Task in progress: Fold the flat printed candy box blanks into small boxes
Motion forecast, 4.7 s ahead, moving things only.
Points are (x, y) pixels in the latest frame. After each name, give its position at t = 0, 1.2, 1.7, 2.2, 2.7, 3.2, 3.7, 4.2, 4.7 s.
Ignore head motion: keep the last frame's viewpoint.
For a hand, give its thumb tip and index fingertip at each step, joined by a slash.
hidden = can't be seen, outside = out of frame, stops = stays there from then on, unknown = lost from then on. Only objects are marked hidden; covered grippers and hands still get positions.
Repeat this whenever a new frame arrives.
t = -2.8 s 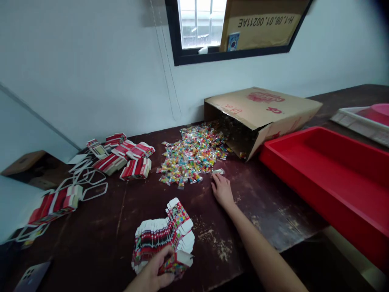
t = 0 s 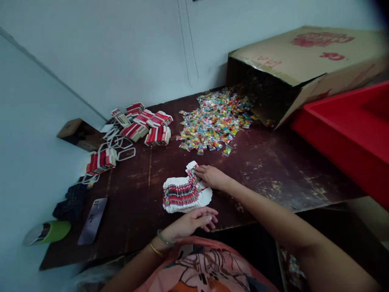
printed candy box: (197, 174) (215, 221) (229, 211) (224, 222) (224, 234) (221, 242) (218, 237) (189, 213) (223, 208)
left hand: (213, 219)/(218, 216) (221, 213)/(219, 214) (227, 209)/(225, 191) (231, 226)/(227, 223) (230, 245)/(223, 242) (218, 227)/(231, 232) (218, 227)/(223, 216) (190, 217)/(188, 210) (221, 215)/(222, 206)
right hand: (201, 179)/(194, 174) (224, 209)/(227, 216) (238, 204)/(238, 211) (234, 209)/(229, 212) (228, 229)/(220, 219) (221, 225)/(219, 229) (225, 213)/(215, 211) (222, 198)/(220, 182) (233, 198)/(235, 194)

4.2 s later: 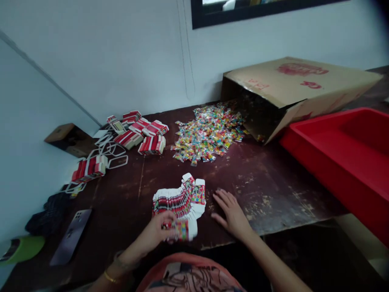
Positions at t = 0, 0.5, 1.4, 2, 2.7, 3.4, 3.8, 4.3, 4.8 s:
printed candy box: (181, 230) (215, 225) (215, 230) (210, 230) hidden hidden hidden hidden hidden
printed candy box: (198, 193) (198, 193) (198, 193) (198, 193) (197, 193) (198, 234) (203, 237) (208, 258) (203, 258)
left hand: (180, 234)/(179, 227) (213, 232)/(214, 222) (213, 229)/(219, 228) (217, 229)/(222, 224) (195, 226)/(200, 226) (206, 247)/(207, 242) (210, 230)/(206, 226) (207, 245)/(209, 242) (202, 246)/(209, 231)
right hand: (215, 213)/(213, 196) (226, 214)/(227, 210) (216, 229)/(214, 223) (217, 227)/(209, 216) (197, 200)/(194, 190) (202, 234)/(205, 231) (211, 228)/(210, 222) (213, 243)/(213, 240) (208, 245)/(202, 239)

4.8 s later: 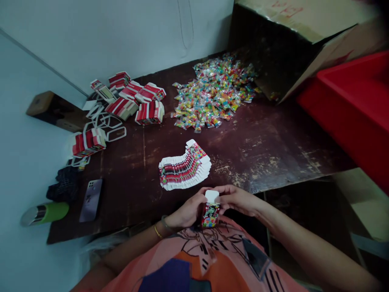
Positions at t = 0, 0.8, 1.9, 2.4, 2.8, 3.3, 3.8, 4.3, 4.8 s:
printed candy box: (211, 211) (206, 212) (215, 187) (211, 185) (213, 186) (258, 206) hidden hidden hidden
printed candy box: hidden hidden hidden hidden hidden hidden (193, 150) (203, 195) (207, 198)
left hand: (209, 202)/(214, 190) (207, 211)/(210, 188) (218, 197)/(220, 182) (209, 185)/(216, 181) (214, 187)/(220, 179) (211, 194)/(217, 187) (199, 188)/(204, 186) (209, 201)/(211, 199) (212, 193)/(208, 187)
right hand: (215, 201)/(208, 197) (211, 210)/(200, 203) (219, 176)/(219, 178) (210, 186)/(207, 181) (217, 180)/(210, 176) (248, 195)/(239, 190) (198, 155)/(194, 154) (205, 190)/(202, 184) (215, 191)/(213, 185)

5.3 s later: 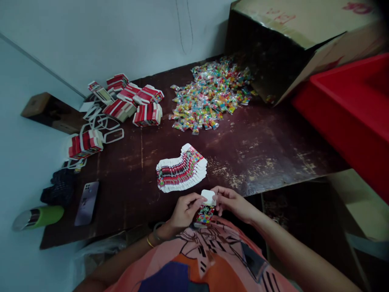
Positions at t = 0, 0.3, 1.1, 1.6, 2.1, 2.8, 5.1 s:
printed candy box: (206, 208) (206, 214) (197, 206) (176, 195) (216, 183) (214, 193) hidden
small clear candy packet: hidden hidden hidden (230, 124) (227, 166) hidden hidden
left hand: (203, 200)/(206, 202) (205, 208)/(210, 192) (199, 203)/(203, 190) (180, 196)/(183, 187) (222, 193)/(222, 181) (212, 188)/(218, 188) unknown
right hand: (214, 198)/(211, 198) (209, 208)/(205, 204) (212, 162)/(206, 158) (227, 132)/(222, 128) (229, 168)/(229, 170) (212, 190)/(208, 183) (211, 191)/(212, 190)

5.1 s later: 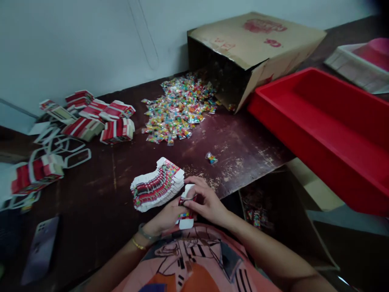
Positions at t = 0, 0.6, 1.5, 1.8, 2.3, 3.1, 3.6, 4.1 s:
printed candy box: (187, 208) (192, 211) (190, 227) stops
right hand: (186, 202)/(188, 201) (197, 205)/(198, 200) (190, 214)/(186, 215) (194, 216)/(187, 215) (198, 221)/(188, 215) (197, 215)/(197, 213) (189, 214)/(184, 217) (195, 216)/(186, 218)

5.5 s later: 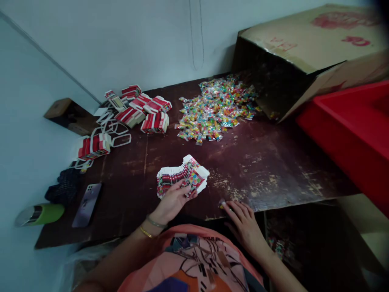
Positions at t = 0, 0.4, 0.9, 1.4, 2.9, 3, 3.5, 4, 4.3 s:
printed candy box: (195, 179) (213, 203) (211, 207) (214, 206) hidden hidden hidden hidden hidden
printed candy box: hidden hidden hidden hidden (200, 172) (205, 172) (201, 203) (208, 210) (211, 222)
small clear candy packet: (223, 204) (225, 193) hidden hidden hidden hidden hidden hidden hidden
left hand: (192, 188)/(192, 180) (215, 212)/(218, 198) (215, 218)/(217, 198) (212, 205)/(218, 202) (194, 207)/(200, 202) (193, 199)/(199, 193) (211, 213)/(211, 204) unknown
right hand: (228, 223)/(223, 206) (224, 197)/(222, 197) (217, 199)/(212, 196) (214, 205)/(210, 202) (200, 172)/(202, 163) (207, 172)/(208, 166) (206, 203)/(206, 200) (214, 205)/(214, 197) (219, 210)/(217, 209)

